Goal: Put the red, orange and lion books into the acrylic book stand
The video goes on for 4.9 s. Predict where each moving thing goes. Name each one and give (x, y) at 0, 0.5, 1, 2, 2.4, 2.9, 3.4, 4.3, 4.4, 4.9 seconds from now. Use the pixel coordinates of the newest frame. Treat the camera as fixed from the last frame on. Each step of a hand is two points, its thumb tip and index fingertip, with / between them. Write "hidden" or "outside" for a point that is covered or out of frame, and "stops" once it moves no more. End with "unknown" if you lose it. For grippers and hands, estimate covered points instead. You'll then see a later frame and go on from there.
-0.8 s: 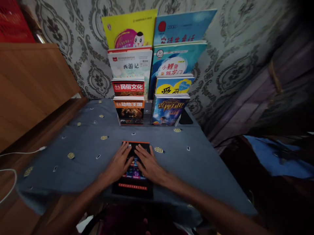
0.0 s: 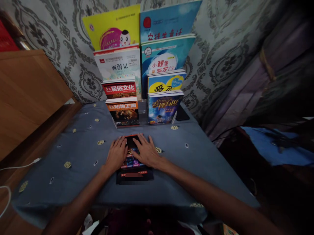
left hand: (126, 146)/(128, 140) (129, 143)/(131, 138) (140, 138)/(142, 135) (137, 137)/(141, 136) (142, 138)/(140, 137) (147, 144)/(142, 139) (145, 141)/(142, 142) (138, 140)/(138, 139) stops
right hand: (132, 151)/(133, 139) (139, 158)/(138, 145) (146, 150)/(140, 145) (145, 148)/(139, 143) (147, 140)/(140, 134) (150, 139)/(142, 133) (151, 138)/(144, 130) (142, 144)/(140, 134) stops

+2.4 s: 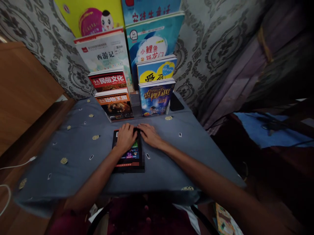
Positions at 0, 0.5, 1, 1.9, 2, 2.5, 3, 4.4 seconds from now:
left hand: (135, 131)/(134, 130) (141, 137)/(136, 132) (139, 133)/(136, 135) (132, 133)/(133, 132) (132, 133)/(133, 132) (132, 133)/(134, 130) (135, 154)/(142, 152) (137, 169)/(140, 163)
right hand: (141, 133)/(135, 128) (144, 132)/(136, 126) (146, 131)/(138, 123) (136, 136)/(134, 127) (136, 137)/(133, 128) (137, 136)/(132, 128) (140, 134)/(134, 129) (147, 166)/(137, 162)

